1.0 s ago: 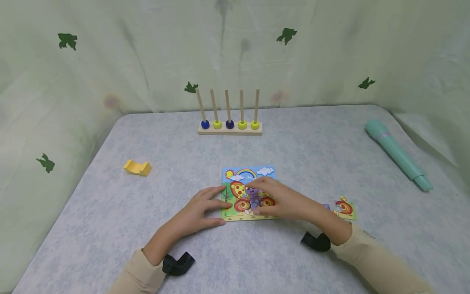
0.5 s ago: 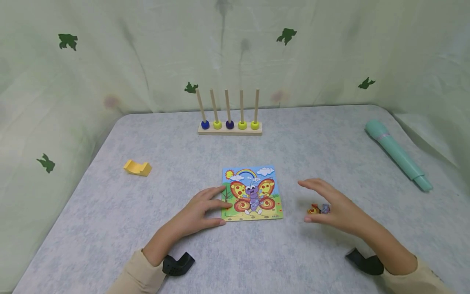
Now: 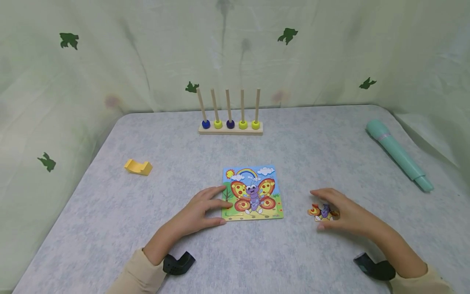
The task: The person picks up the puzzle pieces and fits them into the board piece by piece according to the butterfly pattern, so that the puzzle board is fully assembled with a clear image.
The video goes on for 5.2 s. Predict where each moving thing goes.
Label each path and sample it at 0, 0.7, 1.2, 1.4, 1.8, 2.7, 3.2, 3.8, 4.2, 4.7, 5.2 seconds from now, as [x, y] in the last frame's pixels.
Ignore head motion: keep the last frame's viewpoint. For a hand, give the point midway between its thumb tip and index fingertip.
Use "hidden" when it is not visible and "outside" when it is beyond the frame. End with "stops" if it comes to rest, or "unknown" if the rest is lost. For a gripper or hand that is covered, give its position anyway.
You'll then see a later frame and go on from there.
puzzle piece with purple butterfly body and wing: [322, 212] [322, 213] [308, 207] [288, 202] [258, 207] [252, 207] stops
right hand: [306, 209] [307, 214] [293, 208] [274, 204] [244, 207] [238, 208] [245, 207] [303, 191] [338, 198] [339, 205] [335, 209]

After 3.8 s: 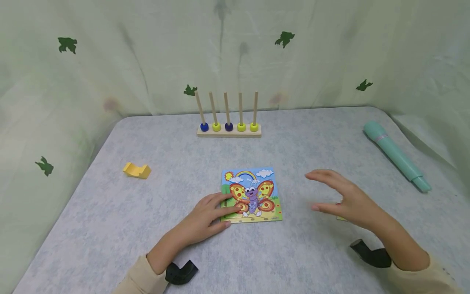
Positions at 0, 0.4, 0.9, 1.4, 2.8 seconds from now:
green corner puzzle piece with orange wing: [345, 210] [345, 210] [345, 210] [346, 212] [270, 207]
right hand: [302, 192] [336, 199] [337, 206] [334, 210] [260, 208]

